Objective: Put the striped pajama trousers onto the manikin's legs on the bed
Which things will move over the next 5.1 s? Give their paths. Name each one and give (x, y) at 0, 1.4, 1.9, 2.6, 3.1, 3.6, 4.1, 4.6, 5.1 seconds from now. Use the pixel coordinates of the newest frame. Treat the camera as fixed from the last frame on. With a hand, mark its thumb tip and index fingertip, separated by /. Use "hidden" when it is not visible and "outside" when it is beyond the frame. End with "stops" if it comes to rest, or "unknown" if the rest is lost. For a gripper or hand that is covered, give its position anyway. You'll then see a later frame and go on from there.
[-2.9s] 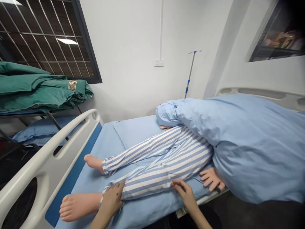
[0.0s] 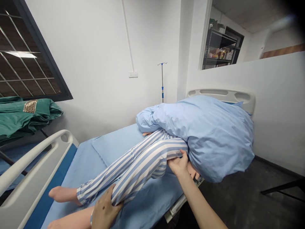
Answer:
manikin's left leg in striped pajamas: (142, 168) (135, 194) (131, 200) (144, 172) (149, 166) (143, 176) (136, 199) (137, 200) (143, 176)
left hand: (117, 200)/(115, 184) outside/(102, 212) outside/(102, 214) (116, 211)/(113, 193) (125, 200)/(122, 186) (112, 207)/(112, 191) outside/(105, 216) outside/(105, 217) (106, 223)/(113, 199)
right hand: (179, 149)/(175, 147) (168, 168)/(164, 166) (168, 169)/(164, 166) (175, 154)/(171, 152) (177, 150)/(173, 147) (175, 155)/(171, 152) (169, 172)/(166, 169) (169, 172)/(166, 169) (175, 160)/(169, 159)

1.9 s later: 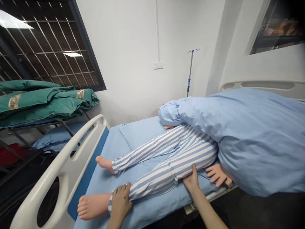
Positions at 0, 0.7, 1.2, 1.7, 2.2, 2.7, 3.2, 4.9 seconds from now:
manikin's left leg in striped pajamas: (153, 181) (169, 160) (174, 156) (167, 163) (159, 181) (159, 182) (167, 163) (161, 175)
left hand: (126, 199)/(130, 184) (142, 185)/(139, 170) (150, 179)/(147, 167) (140, 181)/(139, 169) (126, 201)/(132, 186) (126, 203)/(133, 187) (134, 191)/(139, 175) unknown
right hand: (191, 164)/(187, 160) (205, 149)/(200, 147) (208, 146)/(202, 142) (205, 151)/(199, 147) (194, 167)/(190, 163) (193, 167)/(189, 163) (203, 156)/(195, 153) (195, 161)/(189, 159)

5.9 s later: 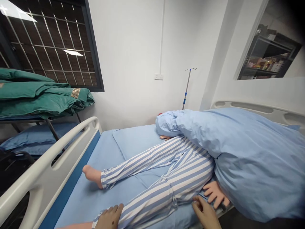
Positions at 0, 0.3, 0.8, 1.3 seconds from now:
manikin's left leg in striped pajamas: (152, 199) (149, 203) (146, 204) (142, 208)
right hand: (191, 203)/(191, 201) (169, 195)/(165, 189) (163, 187)/(162, 191) (152, 194)/(149, 192)

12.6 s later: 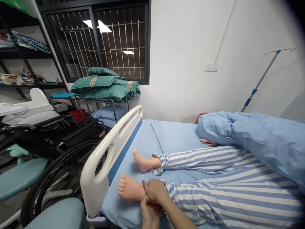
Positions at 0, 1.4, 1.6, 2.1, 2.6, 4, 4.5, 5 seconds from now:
left hand: (151, 194)/(153, 196) (145, 185)/(149, 182) (147, 190)/(148, 186) unknown

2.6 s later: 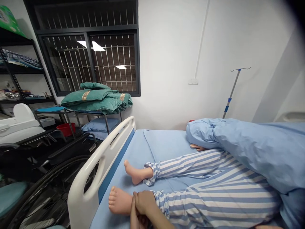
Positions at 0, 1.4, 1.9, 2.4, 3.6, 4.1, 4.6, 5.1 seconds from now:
left hand: (136, 198)/(143, 198) (116, 189)/(123, 191) (119, 190)/(124, 190) unknown

